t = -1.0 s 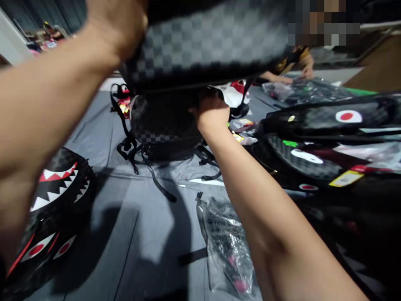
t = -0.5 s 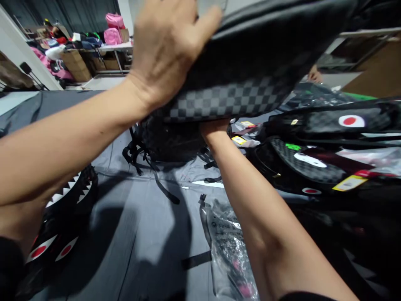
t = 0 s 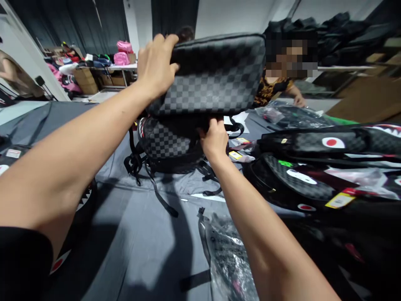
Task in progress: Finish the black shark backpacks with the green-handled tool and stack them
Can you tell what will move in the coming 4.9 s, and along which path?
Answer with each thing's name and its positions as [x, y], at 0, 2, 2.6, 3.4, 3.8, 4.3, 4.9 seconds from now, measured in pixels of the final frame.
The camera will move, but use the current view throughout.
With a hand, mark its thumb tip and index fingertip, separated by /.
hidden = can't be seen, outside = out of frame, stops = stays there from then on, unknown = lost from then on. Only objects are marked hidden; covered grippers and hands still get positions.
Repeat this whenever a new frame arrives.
black checkered shark backpack: [210, 77] [167, 149] stops
black checkered shark backpack: [25, 167] [25, 167] outside outside outside outside outside
right hand: [201, 130]/[207, 119] outside outside outside outside outside outside

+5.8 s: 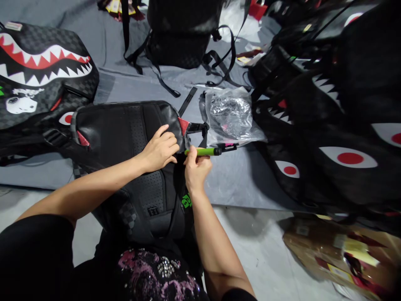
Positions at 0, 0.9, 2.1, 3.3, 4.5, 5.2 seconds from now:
black checkered shark backpack: [132, 163] [101, 191] [159, 214] [144, 210] [140, 206] [139, 203]
green-handled tool: [202, 152] [180, 237] [162, 194] [157, 178] [155, 177] [159, 177]
left hand: [177, 158]/[174, 151] [147, 183]/[129, 169] [144, 175]/[147, 130] [144, 164]/[151, 131] [142, 161]/[151, 131] [142, 159]/[150, 131]
right hand: [192, 146]/[187, 153] [176, 220]/[160, 233] [149, 197]/[152, 179] [150, 182]/[145, 175] [149, 181]/[139, 175] [150, 180]/[143, 172]

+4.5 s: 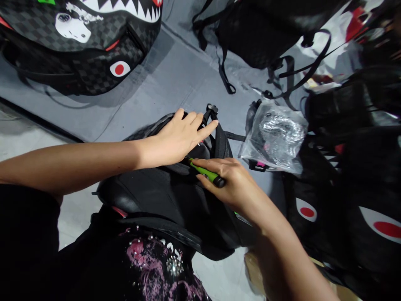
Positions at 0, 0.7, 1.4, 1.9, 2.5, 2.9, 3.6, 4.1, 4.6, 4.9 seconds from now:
black checkered shark backpack: [175, 192] [176, 190] [176, 191] [186, 197] [195, 199] [191, 196] [188, 196] [185, 194] [186, 193] [183, 191]
green-handled tool: [206, 172] [209, 173] [204, 170] [195, 170] [197, 173] [184, 164] [186, 164] [187, 164] [190, 166] [185, 164]
left hand: [189, 148]/[216, 121] [190, 146]/[215, 120] [189, 147]/[216, 119] [167, 152]/[215, 115] [156, 143]/[196, 105] [155, 141]/[194, 111] [157, 140]/[191, 112] stops
right hand: [196, 172]/[187, 163] [197, 172]/[190, 161] [196, 171]/[191, 162] [186, 169]/[180, 158] [187, 171]/[180, 160] [178, 163]/[172, 154] [178, 163]/[172, 153] [178, 158]/[174, 156] [180, 166]/[173, 157] [178, 164]/[172, 155]

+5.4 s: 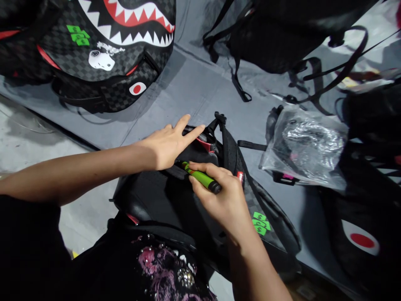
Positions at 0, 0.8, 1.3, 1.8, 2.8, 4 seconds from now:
green-handled tool: [202, 177] [198, 175] [250, 187] [295, 178] [349, 216] [202, 174]
left hand: [169, 152]/[203, 126] [169, 152]/[203, 125] [177, 146]/[199, 125] [171, 145]/[195, 123] [196, 143]/[212, 116] [163, 173]/[161, 133]
right hand: [192, 176]/[187, 168] [190, 174]/[185, 167] [246, 179]/[239, 179] [281, 178]/[291, 179] [339, 209]/[326, 191] [209, 173]/[196, 170]

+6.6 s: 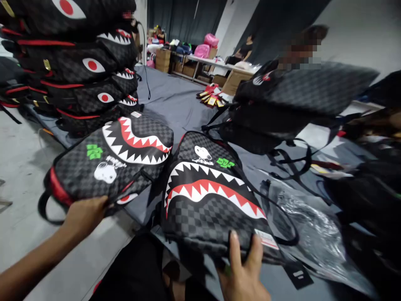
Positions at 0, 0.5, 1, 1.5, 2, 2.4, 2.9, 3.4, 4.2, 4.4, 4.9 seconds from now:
black checkered shark backpack: [213, 196] [207, 128] stops
black checkered shark backpack: [113, 163] [140, 185] [177, 215] [193, 228] [195, 237] [191, 229] [195, 227] [191, 223] [190, 221] [190, 225] [182, 230]
green-handled tool: hidden [186, 180] [261, 298] [234, 280] outside outside outside outside outside outside outside
right hand: [222, 249]/[224, 227] [183, 179]/[188, 160] [258, 254]/[235, 243] [257, 284]/[246, 249] outside outside outside [271, 286]/[266, 291] [270, 283]/[267, 283] [270, 282]/[266, 282] [266, 296]/[272, 290]

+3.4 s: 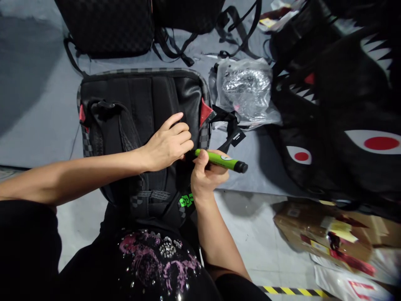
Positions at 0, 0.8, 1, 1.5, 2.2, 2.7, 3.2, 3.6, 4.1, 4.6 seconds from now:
black checkered shark backpack: [143, 146] [142, 145] [144, 148] [135, 160] [163, 210] [169, 198] [169, 191] [166, 189] [159, 183] [158, 184]
green-handled tool: [219, 160] [220, 157] [220, 157] [213, 166] [209, 203] [176, 190] [183, 198] [195, 173] [187, 162] [187, 161]
left hand: [187, 150]/[185, 148] [186, 152]/[185, 146] [186, 151]/[183, 146] [171, 152]/[169, 137] [164, 178]/[158, 162] [156, 147]/[164, 105] [159, 157]/[194, 123] [161, 148]/[184, 110] [161, 144]/[181, 105] [159, 143]/[181, 107]
right hand: [202, 152]/[202, 157] [202, 150]/[203, 152] [201, 150]/[202, 152] [194, 161]/[198, 154] [201, 188]/[191, 195] [163, 184]/[158, 187] [170, 198]/[166, 182] [180, 172]/[182, 155] [175, 164]/[170, 156] [175, 164]/[168, 155]

